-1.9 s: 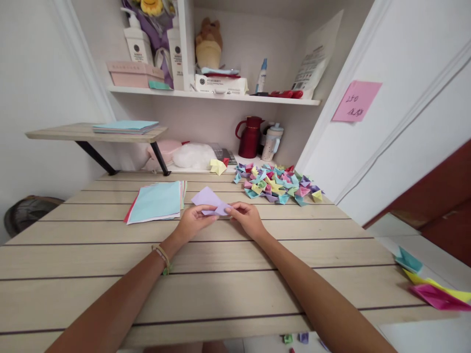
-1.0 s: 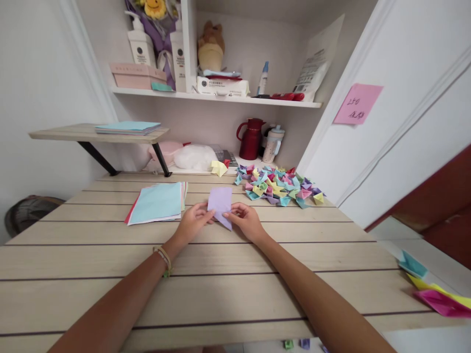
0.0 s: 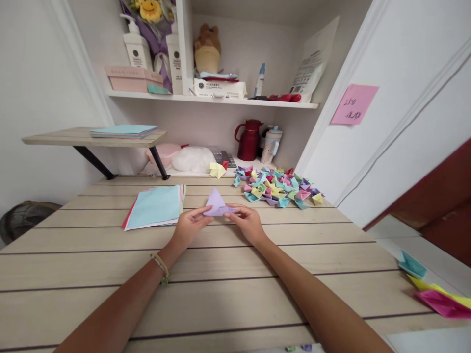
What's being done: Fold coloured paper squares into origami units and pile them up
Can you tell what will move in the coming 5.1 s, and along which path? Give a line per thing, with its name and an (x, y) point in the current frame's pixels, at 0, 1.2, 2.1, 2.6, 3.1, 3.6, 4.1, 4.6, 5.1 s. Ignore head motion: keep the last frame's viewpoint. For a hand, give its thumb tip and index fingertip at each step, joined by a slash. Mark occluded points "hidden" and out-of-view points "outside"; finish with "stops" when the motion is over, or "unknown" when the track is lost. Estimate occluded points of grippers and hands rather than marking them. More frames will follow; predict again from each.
purple origami paper: (217, 205) (219, 212) (218, 214) (216, 210) (219, 229) (212, 227) (220, 220) (217, 216) (213, 218)
left hand: (214, 219)/(212, 207) (212, 215)/(211, 215) (210, 214)/(211, 214) (208, 212)/(209, 212) (212, 216)/(214, 218) (210, 216)/(208, 211) (212, 217)/(212, 217) (216, 228)/(213, 211) (214, 221)/(212, 220)
right hand: (227, 216)/(226, 214) (227, 213)/(227, 222) (226, 215)/(222, 215) (224, 220)/(223, 210) (225, 220)/(221, 216) (226, 227)/(219, 221) (228, 214)/(229, 215) (224, 222)/(221, 211) (224, 221)/(220, 224)

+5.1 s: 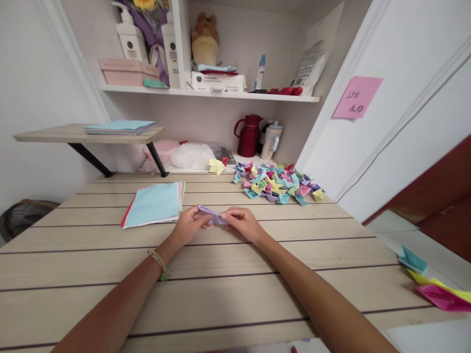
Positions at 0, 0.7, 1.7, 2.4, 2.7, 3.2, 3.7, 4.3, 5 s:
purple origami paper: (213, 215) (220, 221) (215, 223) (215, 217) (219, 218) (218, 221) (214, 212) (217, 205) (219, 210)
right hand: (223, 218)/(220, 221) (224, 223)/(218, 216) (222, 228)/(218, 219) (226, 215)/(224, 215) (226, 213)/(226, 214) (225, 214)/(224, 211) (222, 219)/(222, 206) (224, 214)/(222, 207) (227, 215)/(222, 212)

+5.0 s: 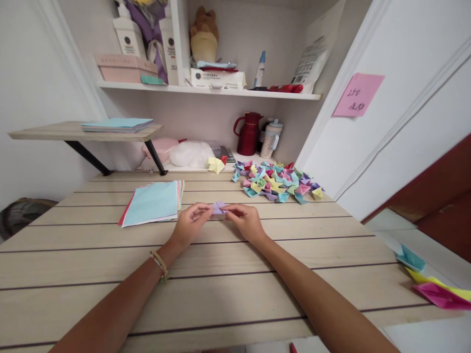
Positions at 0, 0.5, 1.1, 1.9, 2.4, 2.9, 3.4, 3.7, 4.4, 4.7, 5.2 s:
purple origami paper: (218, 209) (215, 211) (215, 211) (212, 211) (216, 214) (218, 217) (217, 216) (217, 217) (215, 222) stops
left hand: (212, 212)/(212, 209) (212, 223)/(210, 213) (211, 211)/(211, 215) (212, 213)/(210, 212) (215, 218)/(211, 217) (218, 226)/(213, 223) (216, 220)/(217, 216) (216, 222)/(216, 217) (215, 223)/(219, 223) (213, 221)/(217, 223) (213, 215)/(212, 217)
right hand: (226, 214)/(221, 211) (225, 218)/(222, 211) (225, 212)/(224, 212) (222, 217)/(219, 206) (224, 219)/(219, 210) (223, 221)/(217, 212) (226, 218)/(216, 212) (221, 221)/(217, 210) (222, 220)/(218, 218) (222, 222)/(218, 221) (221, 224)/(219, 223)

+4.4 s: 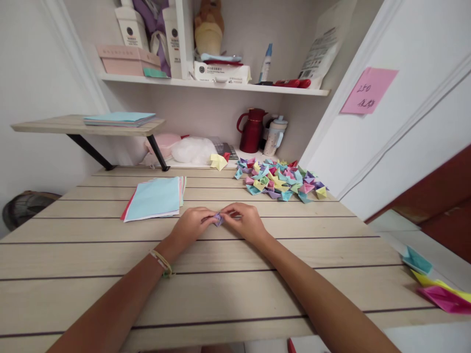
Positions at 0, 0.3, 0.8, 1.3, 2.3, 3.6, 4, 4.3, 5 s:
purple origami paper: (217, 219) (216, 220) (216, 218) (220, 215) (214, 214) (214, 217) (211, 220) (210, 220) (250, 179)
left hand: (217, 220)/(221, 219) (215, 218)/(219, 220) (215, 211)/(214, 213) (217, 218)/(218, 206) (218, 217)/(217, 217) (208, 220)/(218, 211) (209, 216)/(215, 216) (208, 214)/(214, 217) (185, 207)/(177, 195)
right hand: (224, 217)/(220, 215) (224, 219)/(220, 218) (223, 221)/(221, 220) (225, 218)/(225, 217) (221, 219)/(220, 218) (234, 216)/(224, 218) (228, 222)/(221, 222) unknown

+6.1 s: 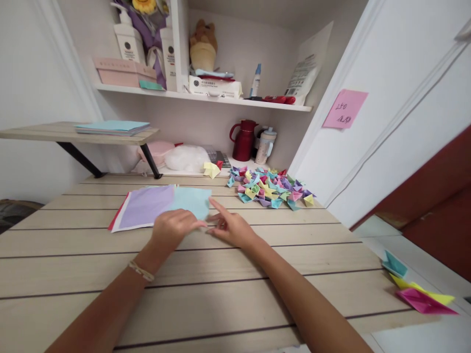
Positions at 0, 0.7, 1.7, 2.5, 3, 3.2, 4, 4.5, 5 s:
light blue origami paper: (188, 204) (221, 198) (210, 197) (205, 203) (211, 207) (213, 211) (213, 213) stops
left hand: (208, 231)/(201, 232) (208, 222)/(200, 202) (208, 222)/(206, 206) (206, 216)/(193, 200) (207, 219)/(209, 213) (207, 221)/(206, 206) (208, 219)/(205, 213) (207, 221)/(206, 220) (206, 220)/(207, 218)
right hand: (214, 233)/(212, 203) (233, 204)/(232, 192) (220, 221)/(218, 217) (220, 216)/(221, 206) (220, 222)/(217, 211) (220, 228)/(215, 212) (219, 217)/(218, 217) (221, 215)/(220, 222) (219, 217)/(213, 214)

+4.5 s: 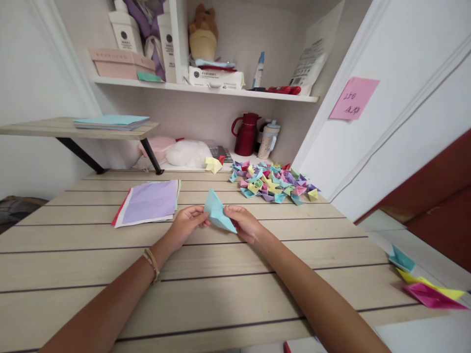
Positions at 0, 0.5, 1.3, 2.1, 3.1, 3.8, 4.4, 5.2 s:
light blue origami paper: (217, 211) (218, 211) (210, 223) (215, 215) (213, 213) (217, 216) (216, 223) (213, 220)
right hand: (223, 209)/(223, 217) (221, 212)/(215, 208) (221, 223)/(217, 218) (224, 213)/(220, 206) (222, 215)/(218, 223) (221, 220)/(218, 213) (222, 220)/(209, 215) (218, 218)/(211, 207)

